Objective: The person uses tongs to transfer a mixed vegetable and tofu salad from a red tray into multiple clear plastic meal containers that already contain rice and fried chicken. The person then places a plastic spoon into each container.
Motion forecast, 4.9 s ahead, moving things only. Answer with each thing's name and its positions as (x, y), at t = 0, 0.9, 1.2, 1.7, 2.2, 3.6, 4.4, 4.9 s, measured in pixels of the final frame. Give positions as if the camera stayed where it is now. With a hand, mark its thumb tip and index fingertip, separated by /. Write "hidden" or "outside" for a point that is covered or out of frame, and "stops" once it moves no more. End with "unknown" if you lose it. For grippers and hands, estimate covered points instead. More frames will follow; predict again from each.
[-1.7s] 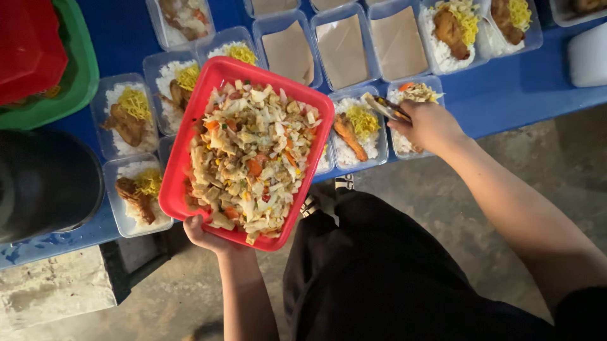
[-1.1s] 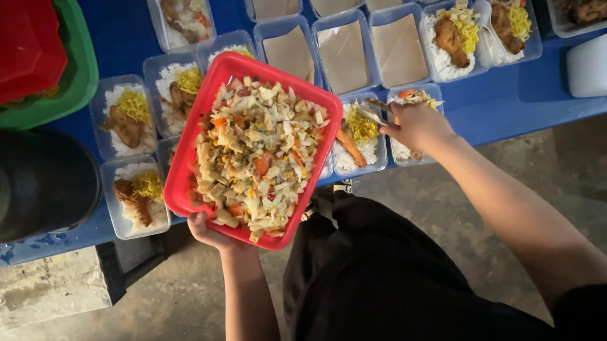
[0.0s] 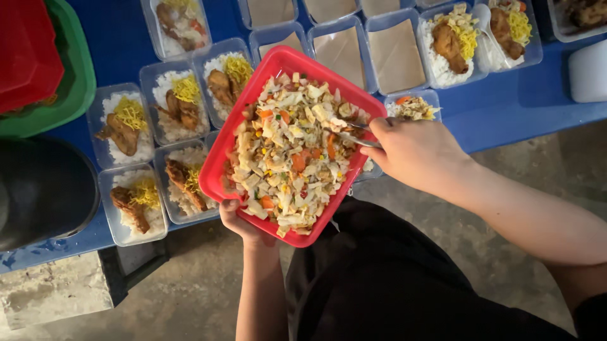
red tray of vegetable and tofu salad: (292, 146) (245, 152) (238, 154) (236, 154) (238, 156) (245, 165) (188, 167) (158, 169)
metal tongs: (360, 134) (382, 114) (365, 115) (365, 112) (366, 103) (297, 122) (239, 147) (314, 137)
left hand: (234, 199)/(242, 159) (201, 212)/(200, 170) (196, 218)/(193, 178) (194, 220)/(194, 179) (193, 222)/(192, 179) (201, 236)/(206, 189) (120, 223)/(142, 180) (97, 233)/(112, 186)
right hand: (367, 150)/(382, 130) (382, 127)/(400, 115) (373, 126)/(384, 112) (377, 124)/(377, 103) (381, 116)/(384, 96) (311, 137)/(308, 106) (243, 168)/(249, 133) (317, 153)/(324, 133)

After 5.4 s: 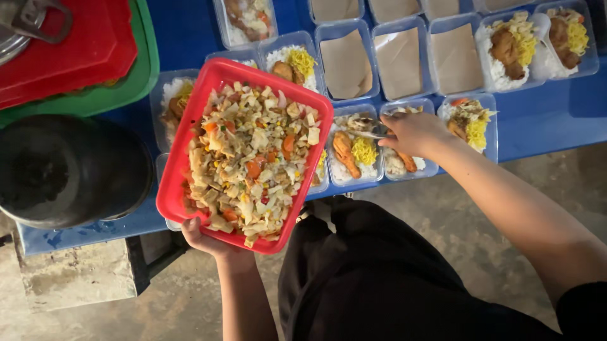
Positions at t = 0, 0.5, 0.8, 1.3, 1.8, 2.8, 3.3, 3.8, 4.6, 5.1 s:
red tray of vegetable and tofu salad: (245, 155) (274, 148) (285, 148) (282, 150) (286, 149) (250, 130) (268, 151) (264, 160) (200, 161) (186, 153)
metal tongs: (377, 130) (385, 135) (378, 137) (365, 130) (364, 131) (384, 129) (343, 123) (301, 122) (275, 148) (342, 140)
left hand: (193, 218)/(196, 175) (217, 202)/(227, 159) (222, 200)/(234, 158) (221, 201)/(233, 159) (224, 200)/(236, 159) (197, 195)/(200, 149) (222, 216)/(221, 172) (215, 220)/(224, 174) (129, 208)/(155, 160) (128, 219)/(143, 169)
right hand: (382, 144)/(386, 117) (406, 160)/(394, 109) (430, 134)/(390, 108) (406, 134)/(372, 102) (384, 141)/(377, 116) (392, 144)/(390, 114) (366, 156)/(352, 91) (317, 137)/(323, 107) (288, 170)/(304, 144) (349, 158)/(358, 137)

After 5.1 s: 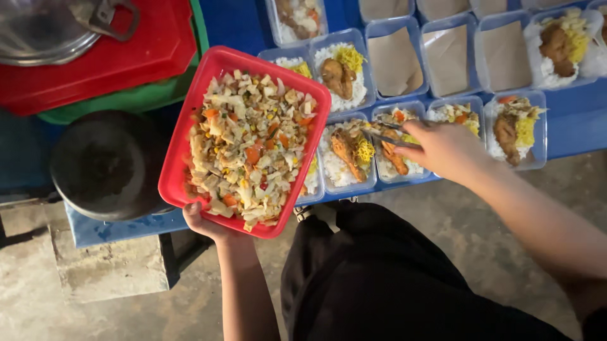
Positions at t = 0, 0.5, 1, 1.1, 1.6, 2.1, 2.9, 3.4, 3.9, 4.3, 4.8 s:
red tray of vegetable and tofu salad: (245, 142) (251, 140) (250, 138) (252, 139) (255, 139) (275, 144) (279, 148) (271, 143) stops
metal tongs: (391, 134) (366, 136) (367, 127) (367, 127) (369, 130) (341, 126) (339, 126) (349, 128) (348, 141) (348, 139) (356, 132)
left hand: (195, 202)/(203, 157) (199, 201)/(204, 158) (198, 200)/(205, 159) (200, 200)/(207, 157) (200, 195)/(210, 156) (218, 194)/(231, 152) (220, 195)/(228, 154) stops
right hand: (399, 151)/(407, 130) (375, 148)/(385, 136) (373, 140)/(383, 123) (374, 141)/(384, 127) (380, 153)/(391, 126) (351, 154)/(357, 95) (342, 144)/(357, 124) (355, 152)/(370, 139) (348, 168)/(361, 122) (354, 159)/(367, 130) (370, 162)/(386, 119)

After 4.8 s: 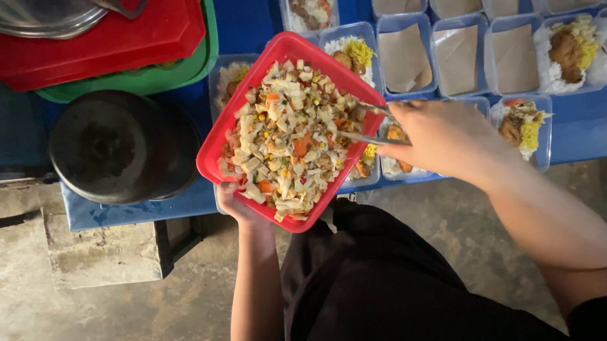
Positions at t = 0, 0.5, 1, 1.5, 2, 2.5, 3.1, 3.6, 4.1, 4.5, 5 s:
red tray of vegetable and tofu salad: (291, 132) (293, 131) (287, 132) (253, 130) (258, 130) (259, 129) (258, 132) (279, 135) (286, 137) (253, 140) (253, 140)
metal tongs: (374, 124) (363, 137) (380, 116) (382, 122) (376, 120) (381, 125) (381, 103) (333, 147) (343, 146) (404, 108) (378, 118)
left hand: (232, 182)/(238, 141) (235, 184)/(237, 144) (231, 184)/(236, 144) (204, 190)/(209, 146) (205, 190)/(212, 150) (207, 192)/(213, 151) (203, 193)/(212, 153) (221, 195)/(232, 150) (230, 192)/(231, 150) (203, 200)/(211, 157) (204, 201)/(210, 160)
right hand: (388, 154)/(404, 112) (373, 155)/(397, 143) (386, 136)/(409, 133) (384, 138)/(402, 132) (381, 136)/(399, 128) (389, 140)/(405, 131) (393, 122)/(408, 113) (354, 162)/(342, 124) (350, 166)/(368, 162) (411, 130)/(424, 123) (385, 134)/(399, 117)

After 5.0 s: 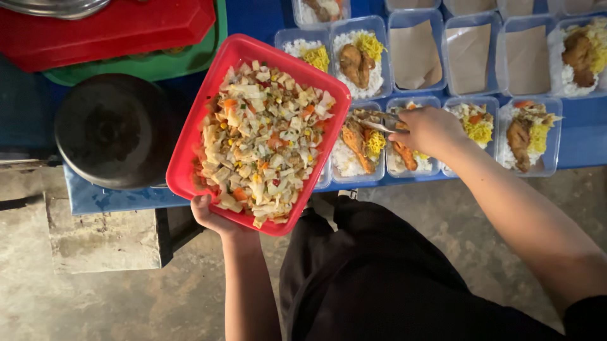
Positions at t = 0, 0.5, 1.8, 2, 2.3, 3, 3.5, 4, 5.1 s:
red tray of vegetable and tofu salad: (258, 134) (261, 142) (234, 141) (212, 133) (171, 120) (176, 120) (178, 116) (185, 123) (225, 132)
metal tongs: (385, 122) (371, 124) (316, 107) (311, 105) (335, 116) (325, 133) (326, 133) (330, 121) (281, 140)
left hand: (204, 192)/(213, 151) (207, 201)/(216, 157) (184, 208)/(192, 164) (156, 197)/(167, 151) (105, 183)/(119, 138) (102, 181)/(122, 137) (100, 176)/(118, 129) (115, 180)/(135, 133) (157, 186)/(180, 143)
right hand: (391, 139)/(407, 123) (387, 154)/(384, 103) (324, 127)/(319, 90) (315, 127)/(316, 100) (341, 139)/(351, 108) (331, 151)/(341, 129) (330, 151)/(343, 128) (332, 147)/(347, 118) (282, 159)/(306, 159)

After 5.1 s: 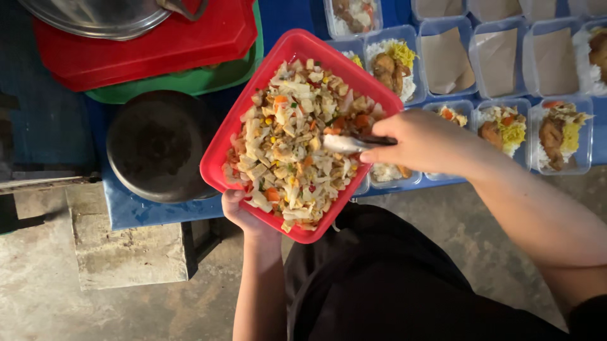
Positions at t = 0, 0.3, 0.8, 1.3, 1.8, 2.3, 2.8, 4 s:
red tray of vegetable and tofu salad: (301, 135) (297, 134) (239, 135) (246, 135) stops
metal tongs: (360, 143) (362, 128) (392, 122) (370, 133) (362, 127) (358, 127) (362, 122) (367, 125)
left hand: (240, 190)/(253, 148) (237, 188)/(250, 146) (191, 201)/(194, 153) (194, 202)/(196, 155) stops
right hand: (364, 162)/(385, 161) (367, 148)/(389, 145) (395, 141)/(404, 146) (373, 147)/(384, 124) (370, 140)/(373, 116) (363, 140)/(380, 129) (369, 136)/(387, 129) (377, 135)/(395, 132)

